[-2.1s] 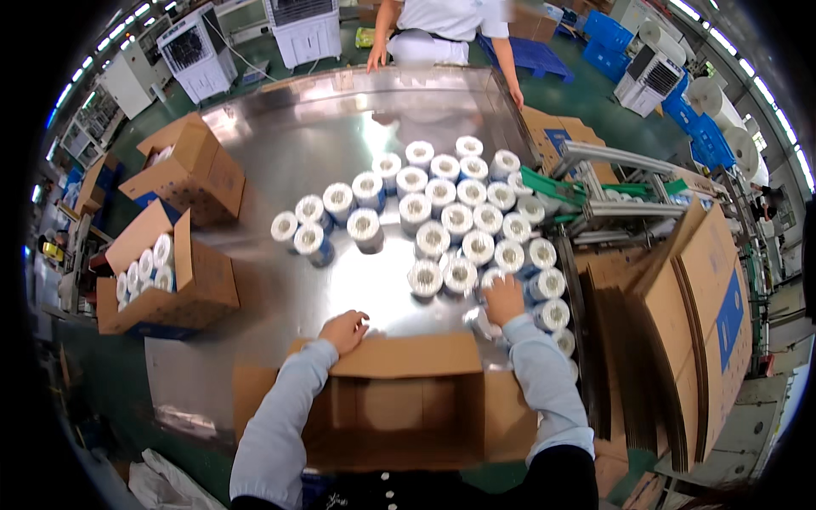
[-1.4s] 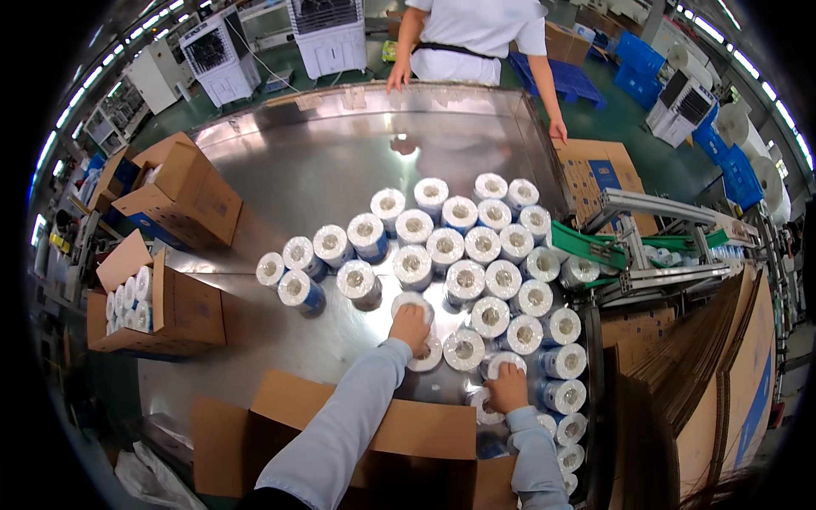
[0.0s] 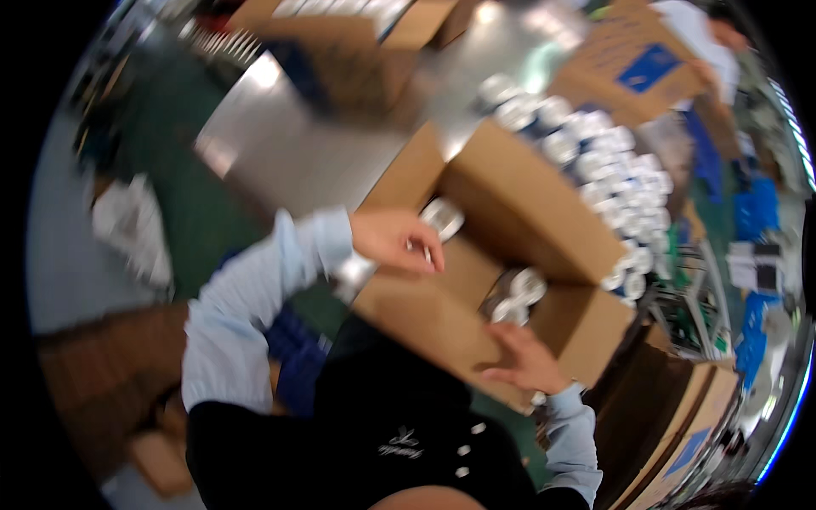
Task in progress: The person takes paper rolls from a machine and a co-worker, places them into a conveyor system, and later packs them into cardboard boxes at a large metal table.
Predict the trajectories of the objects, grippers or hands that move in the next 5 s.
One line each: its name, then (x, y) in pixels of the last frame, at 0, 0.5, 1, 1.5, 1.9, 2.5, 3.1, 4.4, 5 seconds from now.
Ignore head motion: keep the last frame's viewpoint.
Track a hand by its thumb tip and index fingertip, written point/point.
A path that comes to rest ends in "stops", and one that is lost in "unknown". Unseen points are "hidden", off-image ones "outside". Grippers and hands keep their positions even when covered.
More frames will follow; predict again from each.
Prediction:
brown cardboard box: (491, 268) (482, 264) (477, 257) stops
pair of wrapped paper rolls: hidden hidden (604, 159) (595, 147) (592, 149) (595, 154) (490, 280) (470, 260) (470, 260)
pair of wrapped paper rolls: hidden hidden (612, 242) (583, 233) (575, 236) (572, 237) (597, 288) (492, 283) (492, 283)
pair of wrapped paper rolls: hidden hidden hidden hidden hidden hidden hidden (597, 201) (566, 196)
pair of wrapped paper rolls: hidden hidden hidden hidden hidden hidden hidden (606, 257) (579, 254)
left hand: (425, 272)/(436, 271) (449, 255)/(480, 225) (515, 217)/(502, 206) (580, 152)/(580, 137) (589, 160)/(571, 148) (573, 152)/(562, 138) (471, 273)/(479, 257) (539, 220)/(568, 210) (561, 201)/(562, 197)
right hand: (485, 373)/(491, 326) (470, 355)/(462, 333) (604, 254)/(605, 248) (576, 236)/(575, 221) (568, 240)/(569, 231) (559, 245)/(565, 235) (583, 335)/(596, 311) (602, 267)/(603, 256) (574, 261)/(571, 255)

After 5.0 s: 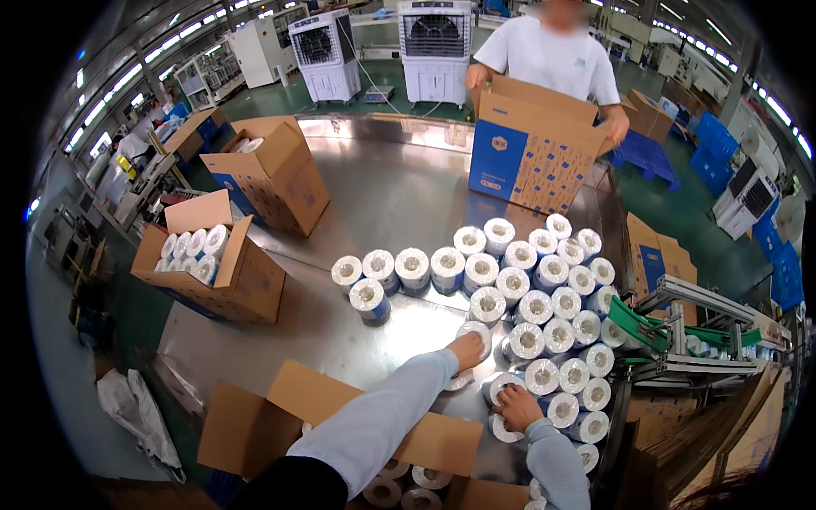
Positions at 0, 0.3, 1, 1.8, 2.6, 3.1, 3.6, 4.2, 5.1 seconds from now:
pair of wrapped paper rolls: (464, 357) (427, 321) (255, 471) (303, 445) stops
pair of wrapped paper rolls: (506, 407) (516, 398) outside (434, 488) (430, 495) stops
pair of wrapped paper rolls: hidden hidden hidden (495, 387) (504, 376) (469, 353) (343, 491) (339, 464) (339, 464)
pair of wrapped paper rolls: hidden hidden hidden (544, 442) (551, 430) (539, 436) outside (382, 481) (382, 481)
pair of wrapped paper rolls: hidden hidden hidden (373, 281) (373, 281) (373, 281) (373, 281) (373, 281) (375, 301)
pair of wrapped paper rolls: hidden hidden hidden hidden hidden hidden hidden (559, 425) (535, 405)
left hand: (463, 363)/(464, 358) (402, 330)/(406, 307) (243, 433)/(261, 432) (308, 451)/(324, 443) (511, 402)/(512, 373) (482, 364)/(467, 347) (320, 502)/(328, 495) (333, 355)/(334, 339) (375, 319)/(386, 301)
right hand: (502, 417)/(498, 412) (517, 416)/(524, 394) outside (424, 497)/(429, 488) (543, 438)/(541, 428) (538, 451)/(539, 434) outside (485, 411)/(495, 396) (524, 399)/(541, 397)

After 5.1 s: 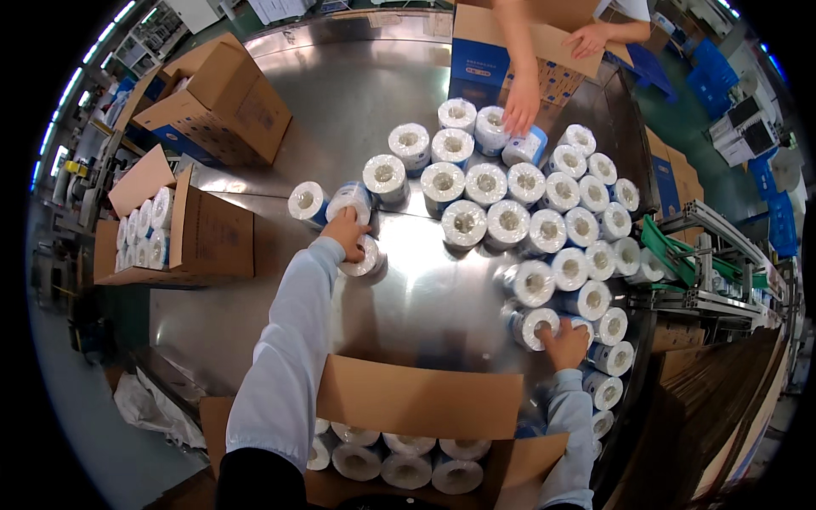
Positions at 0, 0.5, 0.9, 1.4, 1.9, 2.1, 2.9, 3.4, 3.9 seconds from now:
brown cardboard box: (402, 440) (402, 440) (402, 440) (402, 440) (402, 440) (402, 440) (402, 440) (356, 456) (186, 400)
pair of wrapped paper rolls: (354, 231) (350, 226) (280, 333) (296, 444) (284, 432) (280, 427) (280, 427) (280, 427) hidden
pair of wrapped paper rolls: (555, 331) (558, 327) (632, 353) (464, 483) (459, 480) (459, 480) (459, 480) (459, 480) hidden
pair of wrapped paper rolls: hidden hidden (509, 321) (509, 321) (503, 309) (493, 295) (384, 506) (319, 491) hidden
pair of wrapped paper rolls: hidden hidden hidden (611, 396) (594, 321) (588, 323) outside (381, 502) hidden
left hand: (358, 254)/(367, 228) (360, 237)/(355, 219) (244, 362)/(240, 322) (293, 469)/(305, 450) (473, 316)/(493, 317) (483, 305)/(485, 299) (351, 503)/(365, 500) (327, 496)/(326, 483) (271, 471)/(245, 450)
right hand: (544, 327)/(561, 322) (549, 321)/(566, 316) (634, 386)/(657, 363) (459, 501)/(448, 487) (574, 317)/(595, 316) (574, 313)/(592, 308) outside (472, 466)/(496, 446) (277, 427)/(286, 400)

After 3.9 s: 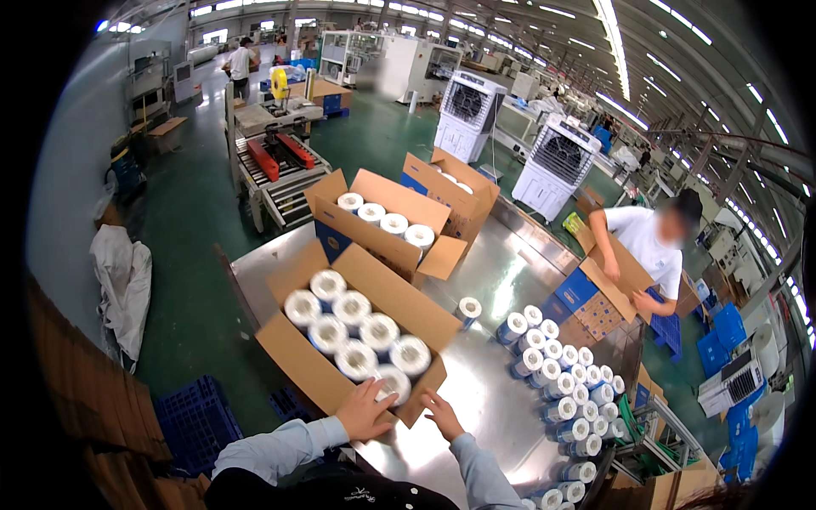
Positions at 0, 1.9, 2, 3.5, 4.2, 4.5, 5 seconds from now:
brown cardboard box: (354, 338) (297, 265) stops
brown cardboard box: hidden (483, 428) (482, 429) (412, 401) (489, 421) (485, 438) (503, 436)
left hand: (388, 424)/(396, 395) (431, 403)/(442, 394) (430, 399)/(439, 392) (341, 327)/(346, 327) (429, 375)/(442, 345) (417, 379)/(438, 347) (470, 382)/(482, 350)
right hand: (423, 397)/(424, 390) (495, 425)/(526, 397) (496, 428)/(526, 400) (480, 465)/(471, 461) (448, 420)/(454, 410) (568, 472)/(575, 467) (544, 474)/(564, 454)

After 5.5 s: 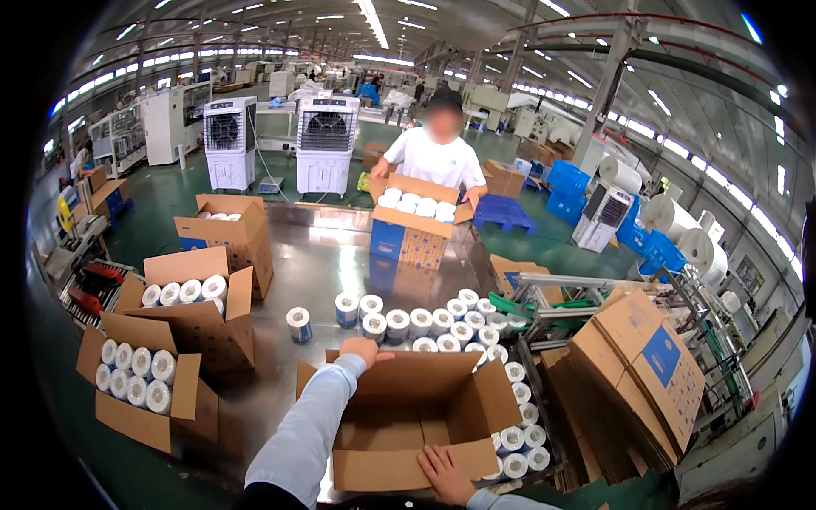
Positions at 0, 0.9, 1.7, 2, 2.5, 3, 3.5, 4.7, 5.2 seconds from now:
brown cardboard box: (411, 418) (377, 413) (377, 413) (377, 413) (377, 413) (377, 413) (388, 444) (387, 425) (387, 425)
pair of wrapped paper rolls: (408, 324) (408, 324) (388, 316) (391, 298) (372, 408) (326, 440) (342, 428) stops
pair of wrapped paper rolls: hidden (448, 358) (444, 372) (446, 366) (433, 409) (420, 441) (435, 427) stops
pair of wrapped paper rolls: hidden hidden hidden hidden hidden hidden (435, 340) (398, 333) (363, 437)
pair of wrapped paper rolls: hidden hidden hidden hidden hidden hidden (480, 374) (507, 328) (409, 439)
left hand: (395, 354)/(367, 355) (366, 393)/(364, 391) (384, 335)/(384, 334) (372, 316)/(373, 310) (345, 411)/(346, 409) (339, 449)/(339, 441) (389, 393)/(383, 398) (389, 334)/(392, 332) (361, 448)/(365, 440)
right hand: (429, 478)/(421, 454) (444, 361)/(442, 354) (439, 380)/(439, 373) (449, 369)/(453, 361) (445, 402)/(439, 396) (412, 454)/(411, 441) (415, 466)/(412, 460) (513, 345)/(510, 327) (408, 448)/(402, 440)

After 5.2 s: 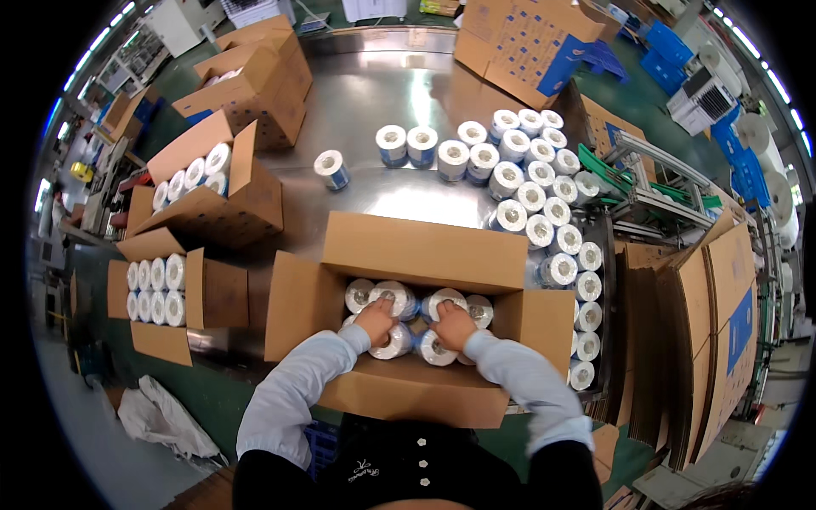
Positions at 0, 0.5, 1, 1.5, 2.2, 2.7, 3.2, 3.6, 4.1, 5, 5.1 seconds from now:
pair of wrapped paper rolls: (390, 319) (403, 307) (403, 307) (403, 307) (403, 307) (403, 307) (403, 307) hidden hidden hidden hidden
pair of wrapped paper rolls: hidden (364, 152) (334, 165) (380, 145) (362, 301) (357, 306) hidden hidden hidden (343, 311) (343, 311)
pair of wrapped paper rolls: (571, 277) (571, 277) (522, 235) (520, 237) (563, 302) (475, 319) (475, 312) stops
pair of wrapped paper rolls: hidden hidden hidden hidden hidden (471, 158) (468, 156) (477, 177) (395, 263) (383, 314) (383, 314)
pair of wrapped paper rolls: hidden hidden hidden hidden hidden (562, 226) (535, 215) (529, 217) (583, 198) (426, 319) (426, 319)
left hand: (385, 334)/(392, 323) (359, 212)/(353, 213) (337, 171)/(340, 157) (395, 146)/(377, 141) (348, 289)/(353, 286) (349, 325)/(357, 310) (489, 169)/(486, 156) (485, 184)/(478, 174) (389, 251)/(396, 232) (409, 201)/(406, 190) (423, 182)/(419, 168)
right hand: (439, 339)/(434, 327) (512, 210)/(520, 217) (513, 231)/(529, 228) (513, 230)/(528, 229) (564, 279)/(555, 271) (464, 324)/(467, 319) (525, 213)/(539, 214) (521, 213)/(532, 210) (586, 222)/(599, 205) (533, 210)/(536, 205) (557, 220)/(566, 212)

